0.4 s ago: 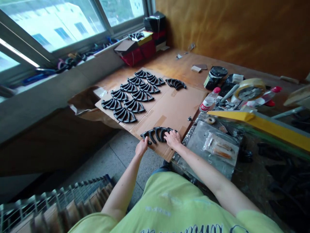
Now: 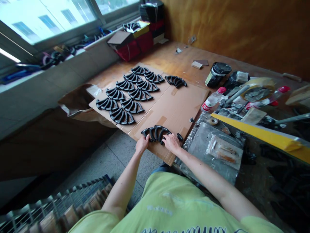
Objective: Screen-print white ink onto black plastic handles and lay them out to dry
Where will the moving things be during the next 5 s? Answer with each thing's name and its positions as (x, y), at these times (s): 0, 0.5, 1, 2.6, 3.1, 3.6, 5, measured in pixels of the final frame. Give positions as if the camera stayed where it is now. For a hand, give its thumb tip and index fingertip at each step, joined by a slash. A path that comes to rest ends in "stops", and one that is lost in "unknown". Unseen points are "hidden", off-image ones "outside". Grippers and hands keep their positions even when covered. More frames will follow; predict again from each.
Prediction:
screen-printing frame with green mesh: (264, 133) (264, 133) (264, 133) (264, 133) (264, 133) (264, 133) (213, 157)
small ink squeegee: (253, 117) (253, 117) (253, 117) (253, 117) (253, 117) (253, 117) (240, 131)
fan-shaped bunch of black handles: (156, 133) (157, 130) (157, 129) (169, 89) stops
black plastic handle: hidden hidden hidden hidden outside (308, 209) hidden
left hand: (149, 134)/(148, 141) (154, 135)/(153, 132) (157, 136)/(154, 129) (171, 102)/(167, 95) unknown

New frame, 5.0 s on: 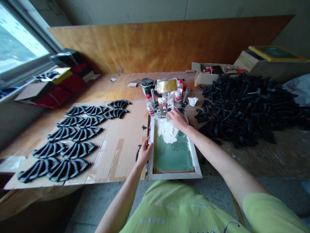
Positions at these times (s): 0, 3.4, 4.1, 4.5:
small ink squeegee: (170, 116) (172, 115) (171, 132) (170, 119)
right hand: (170, 120)/(168, 115) (186, 119)/(185, 111) (174, 135)/(172, 137) (170, 123)/(166, 114)

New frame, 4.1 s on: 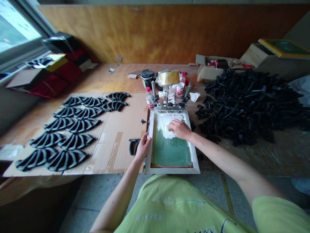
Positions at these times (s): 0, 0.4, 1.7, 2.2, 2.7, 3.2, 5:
screen-printing frame with green mesh: (172, 140) (172, 141) (171, 111) (177, 109) (174, 125) (171, 140) (178, 111)
small ink squeegee: (170, 127) (171, 114) (172, 99) (172, 99) (172, 99) (170, 133) (174, 101)
black plastic handle: hidden hidden (210, 123) (170, 130) hidden hidden hidden
right hand: (173, 131)/(171, 133) (170, 118)/(167, 109) (208, 126)/(210, 124) (173, 134)/(169, 132) (187, 114)/(186, 108) (174, 133)/(171, 134) (208, 130)/(205, 127)

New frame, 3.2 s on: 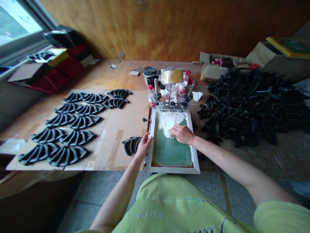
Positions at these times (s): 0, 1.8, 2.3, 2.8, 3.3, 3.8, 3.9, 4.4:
screen-printing frame with green mesh: (172, 139) (183, 111) (183, 111) (179, 136) (173, 140) stops
small ink squeegee: (171, 132) (177, 100) (177, 100) (177, 100) (177, 120) (173, 132) (171, 128) (176, 96)
black plastic handle: hidden (207, 128) (176, 128) hidden hidden hidden hidden hidden
right hand: (175, 132)/(173, 133) (210, 130)/(207, 127) (180, 132)/(176, 129) (194, 121)/(190, 118) (177, 118)/(176, 117) (175, 133)/(173, 134) (174, 131)/(172, 131) (183, 104)/(185, 94)

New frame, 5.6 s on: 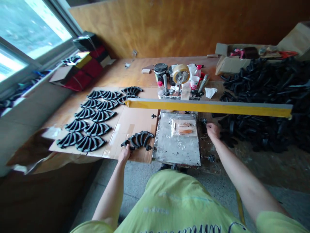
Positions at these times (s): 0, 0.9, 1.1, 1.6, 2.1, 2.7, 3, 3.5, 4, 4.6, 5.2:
fan-shaped bunch of black handles: (140, 140) (134, 139) (134, 139) (131, 138) (132, 138) (135, 136) (135, 135) (131, 125) (125, 109) (119, 106) (122, 107)
black plastic handle: (205, 122) (200, 124) (182, 125) (178, 127) (177, 127) (177, 127) (177, 127) (177, 126) (174, 124) stops
right hand: (206, 127)/(205, 126) (197, 125)/(201, 125) (187, 127)/(183, 126) (183, 129)/(178, 128) stops

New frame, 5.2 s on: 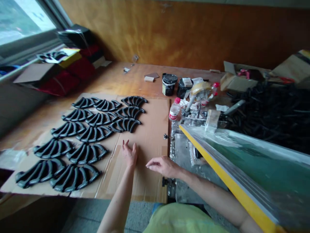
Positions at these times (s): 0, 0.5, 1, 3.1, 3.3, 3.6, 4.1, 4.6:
screen-printing frame with green mesh: (249, 165) (253, 152) hidden (213, 140) (213, 140) (213, 140) (223, 146) hidden
small ink squeegee: (212, 120) (212, 120) (212, 120) (212, 120) (212, 120) (212, 120) (212, 120) (209, 133)
black plastic handle: (198, 153) (201, 154) hidden (186, 160) (177, 168) (166, 179) stops
black plastic handle: hidden hidden hidden hidden (253, 162) (240, 159) (202, 155) hidden
left hand: (134, 144)/(128, 140) (190, 148)/(187, 135) unknown
right hand: (149, 166)/(146, 166) (204, 165)/(200, 154) (221, 140)/(221, 128) (229, 170)/(220, 166) (260, 170)/(248, 163) (240, 164)/(237, 159) (206, 159)/(203, 157) (215, 138)/(212, 130)

